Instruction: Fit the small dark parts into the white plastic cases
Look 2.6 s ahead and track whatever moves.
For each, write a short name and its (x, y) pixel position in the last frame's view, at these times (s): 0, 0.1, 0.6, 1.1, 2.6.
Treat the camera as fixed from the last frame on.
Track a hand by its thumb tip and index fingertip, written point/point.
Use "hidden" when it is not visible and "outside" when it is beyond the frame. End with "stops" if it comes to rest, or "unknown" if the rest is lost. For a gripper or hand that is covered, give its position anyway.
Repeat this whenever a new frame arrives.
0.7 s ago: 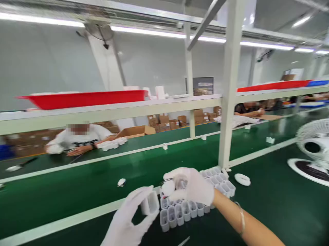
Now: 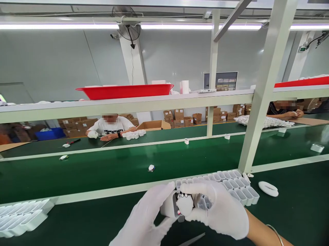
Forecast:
white plastic case: (170, 206) (170, 205) (171, 206) (172, 207) (183, 214)
white insert with dark circuit board: (185, 204) (185, 204) (186, 206) (186, 207) (184, 214)
right hand: (185, 213)/(184, 212) (186, 212)/(186, 215) (188, 213)/(193, 218) (188, 217)/(192, 219) (174, 234)/(171, 181)

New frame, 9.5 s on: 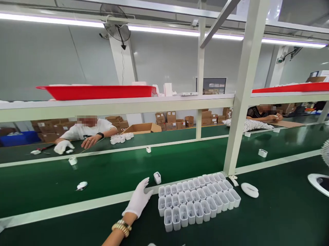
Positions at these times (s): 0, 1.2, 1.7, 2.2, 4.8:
white insert with dark circuit board: (82, 185) (82, 185) (82, 185) (82, 185) (148, 174)

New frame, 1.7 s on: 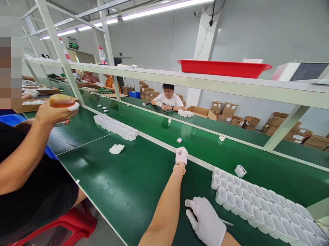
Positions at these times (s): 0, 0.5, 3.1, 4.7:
white plastic case: hidden hidden (203, 170) (236, 186)
white insert with dark circuit board: (179, 140) (179, 140) (216, 154) (268, 199)
right hand: (190, 209)/(184, 206) (187, 211)/(185, 211) (212, 155)/(214, 154) (237, 205)/(239, 198)

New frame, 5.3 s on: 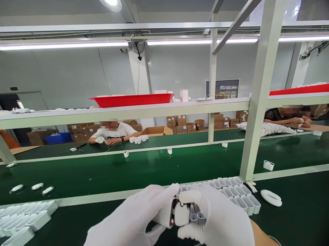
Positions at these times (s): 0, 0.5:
white insert with dark circuit board: (181, 213) (182, 221)
left hand: (153, 213)/(177, 186) (159, 223)/(177, 193)
right hand: (181, 237)/(181, 228) outside/(183, 234)

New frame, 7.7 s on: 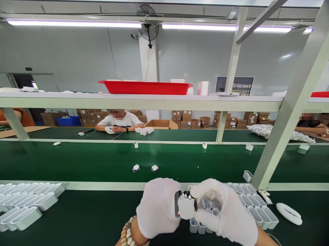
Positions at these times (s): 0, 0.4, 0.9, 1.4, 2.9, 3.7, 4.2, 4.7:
white plastic case: (175, 205) (176, 206) (175, 204) (175, 199) hidden (274, 174) stops
white insert with dark circuit board: (187, 206) (187, 207) (184, 204) (177, 199) hidden hidden hidden hidden
white insert with dark circuit board: (155, 168) (155, 168) (155, 168) (155, 168) (190, 172) (204, 164) (217, 157) (222, 161)
white insert with dark circuit board: (136, 167) (136, 167) (136, 167) (136, 167) (136, 167) (136, 167) (201, 172) (188, 193)
left hand: (175, 202)/(176, 199) (172, 203)/(174, 198) (176, 201)/(177, 199) (175, 196)/(175, 201) (197, 225)/(197, 214) unknown
right hand: (197, 212)/(194, 199) (195, 213)/(193, 203) (192, 210)/(187, 198) (186, 223)/(173, 192) (188, 169)/(193, 169) unknown

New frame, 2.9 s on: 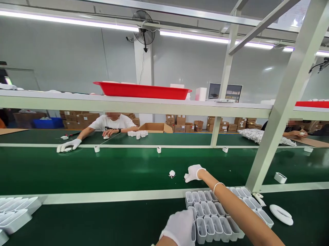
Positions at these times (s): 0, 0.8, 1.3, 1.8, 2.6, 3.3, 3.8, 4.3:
white insert with dark circuit board: (187, 177) (202, 169) (216, 162) (221, 166) (223, 195) (237, 229) (221, 226) (216, 225)
white insert with dark circuit board: (172, 174) (172, 174) (189, 177) (169, 198) hidden hidden hidden hidden
white plastic case: (189, 198) (189, 198) (189, 198) (189, 198) (183, 194) (187, 217) stops

